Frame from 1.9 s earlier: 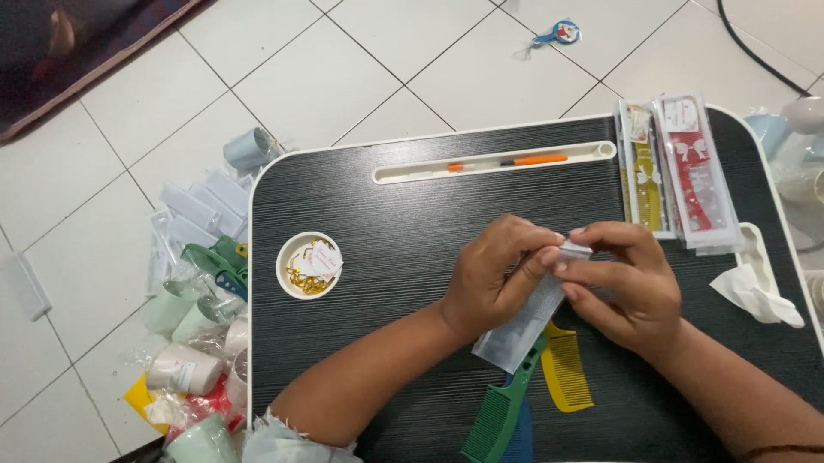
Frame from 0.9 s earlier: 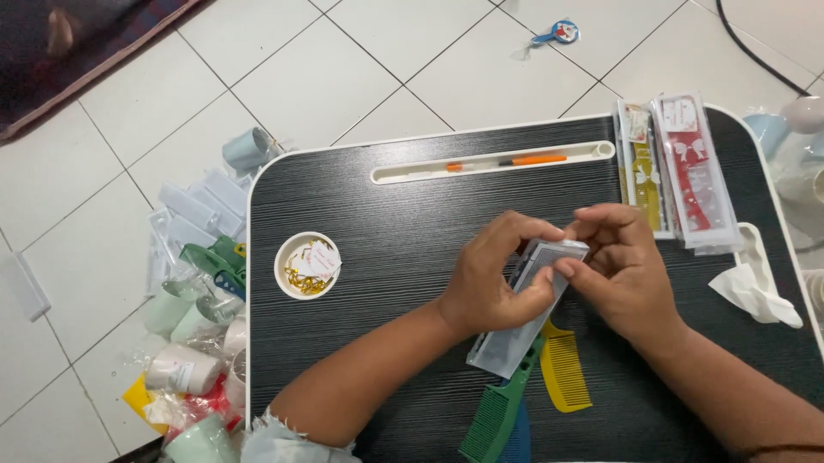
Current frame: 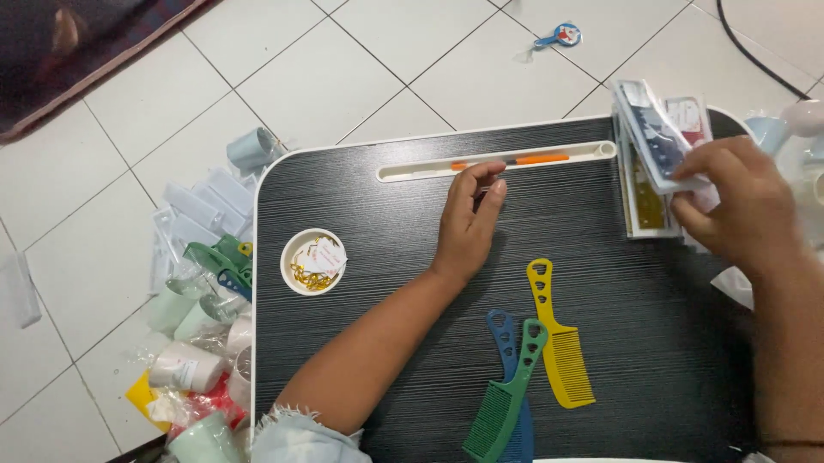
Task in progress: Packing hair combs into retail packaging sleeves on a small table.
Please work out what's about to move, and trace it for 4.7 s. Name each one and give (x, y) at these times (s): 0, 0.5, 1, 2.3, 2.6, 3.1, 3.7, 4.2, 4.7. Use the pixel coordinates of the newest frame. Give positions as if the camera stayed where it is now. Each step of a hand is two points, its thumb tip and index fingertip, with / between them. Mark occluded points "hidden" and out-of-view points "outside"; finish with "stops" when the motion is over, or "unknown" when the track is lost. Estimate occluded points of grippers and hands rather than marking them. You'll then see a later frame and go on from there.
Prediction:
clear sleeve with dark blue comb inside: (654, 135) (632, 160) (617, 168) (629, 171) (646, 173) (648, 179) (644, 173) stops
left hand: (498, 188)/(503, 166) (502, 192)/(506, 171) (515, 199)/(518, 176) (658, 201)/(648, 153) (655, 197)/(670, 147) (643, 195)/(650, 134) (218, 270)/(192, 253) (256, 309)/(252, 305) (270, 300)/(267, 289)
right hand: (688, 201)/(687, 171) (645, 202)/(665, 150) (650, 187)/(659, 154) (686, 174)/(709, 130) (685, 172)/(707, 130) (697, 166)/(731, 114) (503, 319)/(487, 284) (497, 313)/(479, 279) (504, 312)/(486, 282)

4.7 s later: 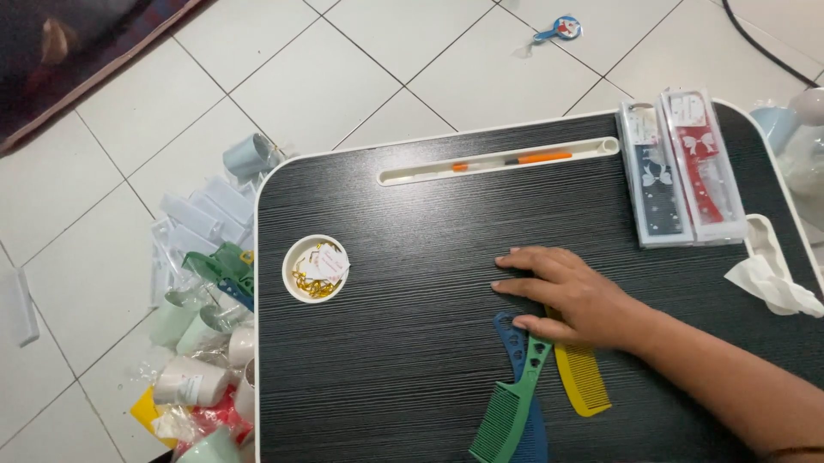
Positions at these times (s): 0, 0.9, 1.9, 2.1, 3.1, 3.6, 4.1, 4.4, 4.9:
clear plastic sleeve with bow print: hidden (76, 238) (517, 182) (509, 180) (537, 179) (497, 173) (491, 172) (485, 169) (447, 172)
yellow comb: (577, 358) (577, 358) (577, 358) (577, 358) (577, 358) (577, 358) (577, 358) (577, 358) (572, 339)
left hand: (273, 311)/(270, 299) (207, 298)/(165, 289) (522, 159)/(553, 172) (505, 159)/(539, 174) (543, 170)/(561, 187) (490, 156)/(529, 177) (476, 152)/(520, 172) (464, 155)/(512, 171) (426, 166)/(478, 173)
right hand: (514, 321)/(494, 290) (522, 316)/(498, 285) (562, 233)/(574, 205) (539, 267)/(557, 232) (552, 250)/(550, 247) (527, 228)/(521, 222) (523, 238)/(517, 233) (526, 247)/(522, 240) (568, 278)/(546, 263)

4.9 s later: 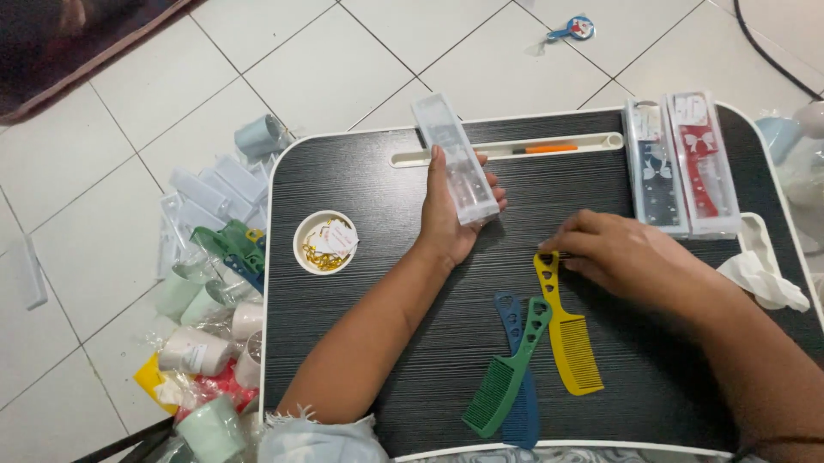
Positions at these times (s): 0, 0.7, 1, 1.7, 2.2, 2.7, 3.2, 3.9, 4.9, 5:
clear plastic sleeve with bow print: (455, 159) (446, 166) (445, 164) (441, 163) (460, 166) (468, 176) (465, 176) (471, 178) (479, 178) (477, 178)
yellow comb: (565, 324) (560, 290) (551, 300) (575, 264) (543, 281) (522, 254) (515, 257) (502, 244) stops
left hand: (435, 152)/(484, 162) (427, 159)/(476, 160) (427, 159)/(476, 159) (421, 160)/(473, 159) (438, 168)/(489, 170) (443, 176)/(497, 181) (440, 172)/(494, 176) (443, 177)/(500, 183) (451, 177)/(507, 186) (450, 177)/(507, 186)
right hand: (564, 267)/(544, 252) (581, 332)/(560, 270) (578, 294)/(559, 264) (584, 295)/(570, 257) (548, 302)/(537, 270) (555, 334)/(552, 252) (558, 324)/(532, 304) (531, 310)/(529, 299) (539, 308)/(530, 299) (538, 304)/(529, 295)

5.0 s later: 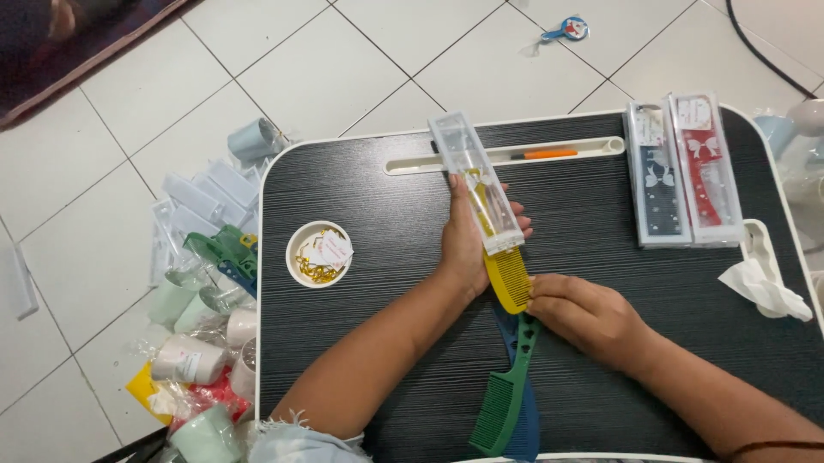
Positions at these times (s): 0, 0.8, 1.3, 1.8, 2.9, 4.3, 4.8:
clear plastic sleeve with bow print: (475, 181) (481, 184) (480, 184) (482, 181) (514, 194) (528, 192) (526, 193)
yellow comb: (498, 244) (501, 238) (499, 237) (499, 232) (525, 257) (542, 247) (541, 248)
left hand: (447, 181)/(505, 189) (449, 182)/(506, 190) (449, 181)/(507, 189) (451, 179)/(508, 187) (479, 188)/(534, 202) (327, 250)/(314, 233) (308, 233)/(305, 235)
right hand: (538, 312)/(528, 304) (540, 304)/(530, 291) (540, 296)/(525, 282) (534, 299)/(516, 285) (562, 255)/(551, 231) stops

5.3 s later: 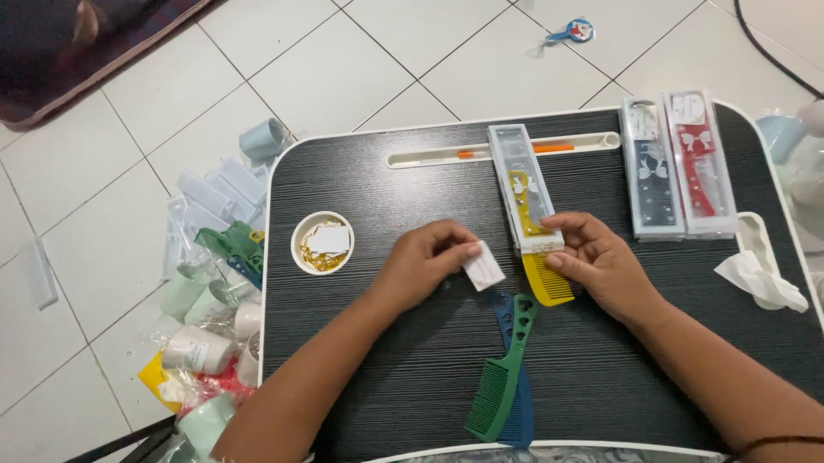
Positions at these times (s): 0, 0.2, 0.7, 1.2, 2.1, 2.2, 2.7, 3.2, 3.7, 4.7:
clear plastic sleeve with bow print: (525, 188) (528, 183) (529, 177) (524, 177) (496, 178) stops
yellow comb: (537, 240) (544, 235) (544, 230) (539, 237) (515, 230) stops
small white printed card: (483, 266) (528, 273) (533, 263) (545, 269) (538, 255) (533, 256) (523, 260) (520, 263) (523, 273) (529, 262)
left hand: (475, 249)/(475, 240) (525, 256)/(520, 249) (540, 244)/(533, 236) (523, 175)/(567, 189) (470, 172)/(534, 200) (470, 173)/(533, 201) (470, 173)/(534, 201) stops
right hand: (549, 258)/(545, 221) (548, 268)/(549, 219) (554, 260)/(551, 217) (546, 274)/(545, 222) (532, 292)/(532, 256) (530, 299)/(529, 265) (523, 301)/(519, 269) (525, 297)/(515, 268) (531, 303)/(524, 293) (546, 283)/(534, 274)

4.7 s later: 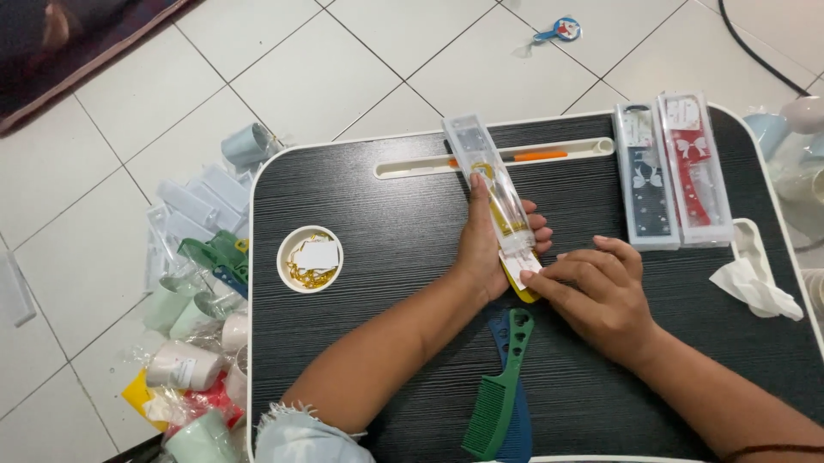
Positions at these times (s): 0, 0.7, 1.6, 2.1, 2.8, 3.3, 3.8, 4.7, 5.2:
small white printed card: (521, 269) (529, 265) (530, 266) (520, 262) (533, 264) (527, 258) (522, 254) (521, 255) (520, 247)
right hand: (539, 289)/(527, 281) (544, 281)/(540, 276) (547, 285)/(542, 277) (536, 275)/(532, 269) (544, 298)/(534, 284) (540, 286)/(532, 275) (537, 283)/(527, 273) (532, 303)/(535, 269) (525, 301)/(527, 265)

